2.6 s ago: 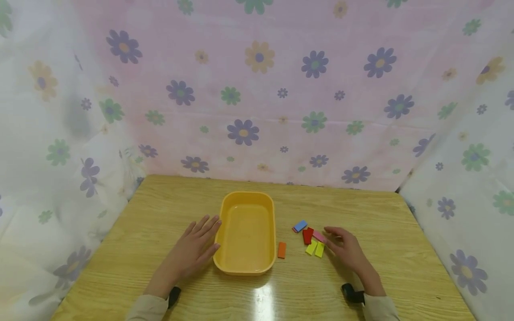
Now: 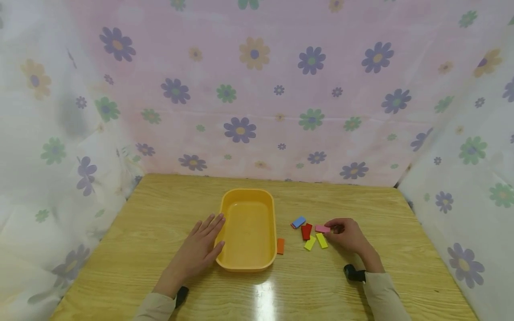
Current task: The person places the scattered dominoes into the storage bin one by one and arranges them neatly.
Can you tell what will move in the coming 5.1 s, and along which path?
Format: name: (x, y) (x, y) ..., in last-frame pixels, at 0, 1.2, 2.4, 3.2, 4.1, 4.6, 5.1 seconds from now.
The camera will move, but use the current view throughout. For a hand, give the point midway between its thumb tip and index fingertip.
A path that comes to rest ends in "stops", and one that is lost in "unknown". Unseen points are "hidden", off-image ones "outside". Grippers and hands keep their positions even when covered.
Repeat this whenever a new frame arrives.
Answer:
pink domino: (323, 229) (314, 223) (297, 222) (291, 225) (282, 225) (272, 224) (267, 219)
right hand: (320, 231) (311, 225) (293, 226) (288, 225) (279, 225) (272, 223) (267, 216)

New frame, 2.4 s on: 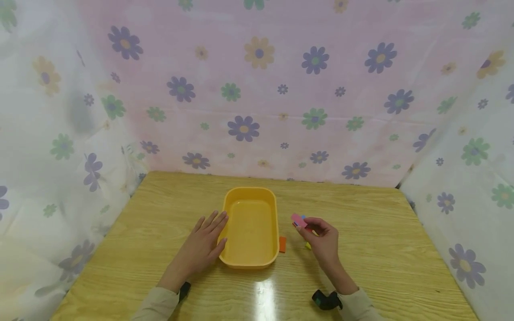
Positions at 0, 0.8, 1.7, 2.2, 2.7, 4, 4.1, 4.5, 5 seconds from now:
pink domino: (299, 220) (293, 223) (284, 223) (275, 222) (270, 218) (242, 197) (242, 197) (241, 207) (242, 208)
right hand: (296, 224) (290, 223) (282, 223) (274, 221) (269, 214) (241, 193) (240, 194) (239, 201) (240, 204)

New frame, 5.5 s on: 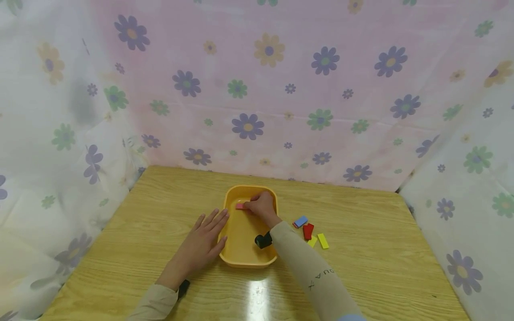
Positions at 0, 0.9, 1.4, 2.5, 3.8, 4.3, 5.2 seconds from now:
right hand: (241, 205) (241, 206) (242, 207) (278, 199) (327, 244) (323, 240) (319, 243)

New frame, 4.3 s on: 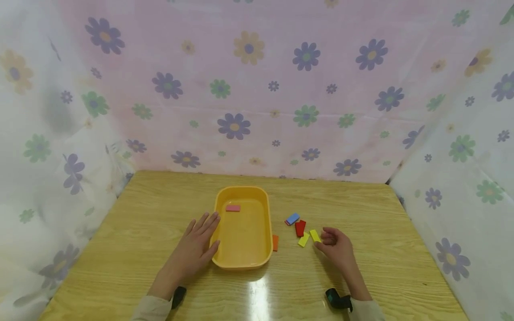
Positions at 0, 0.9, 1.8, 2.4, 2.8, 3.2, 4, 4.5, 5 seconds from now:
yellow domino: (315, 236) (316, 238) (312, 237) (292, 235) (280, 234) (269, 230) (247, 210) (232, 209) (236, 215)
right hand: (314, 237) (311, 240) (308, 238) (293, 233) (281, 232) (270, 227) (248, 206) (233, 203) (236, 209)

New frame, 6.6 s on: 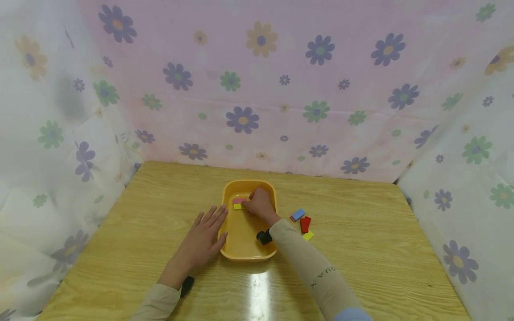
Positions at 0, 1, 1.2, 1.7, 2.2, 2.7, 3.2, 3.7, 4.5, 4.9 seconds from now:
right hand: (242, 204) (254, 185) (269, 186) (296, 202) (299, 213) (299, 224) stops

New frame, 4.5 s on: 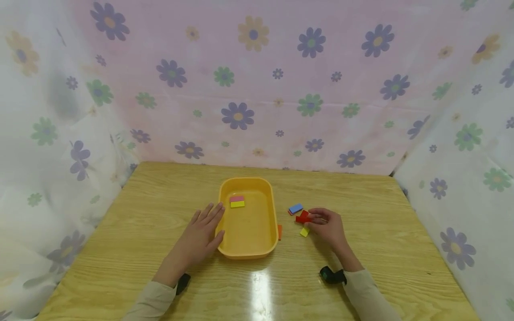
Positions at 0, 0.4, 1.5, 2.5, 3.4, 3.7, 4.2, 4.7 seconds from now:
red domino: (303, 219) (301, 220) (289, 218) (251, 196) (241, 211) (239, 211) stops
right hand: (302, 217) (301, 217) (288, 217) (248, 193) (237, 205) stops

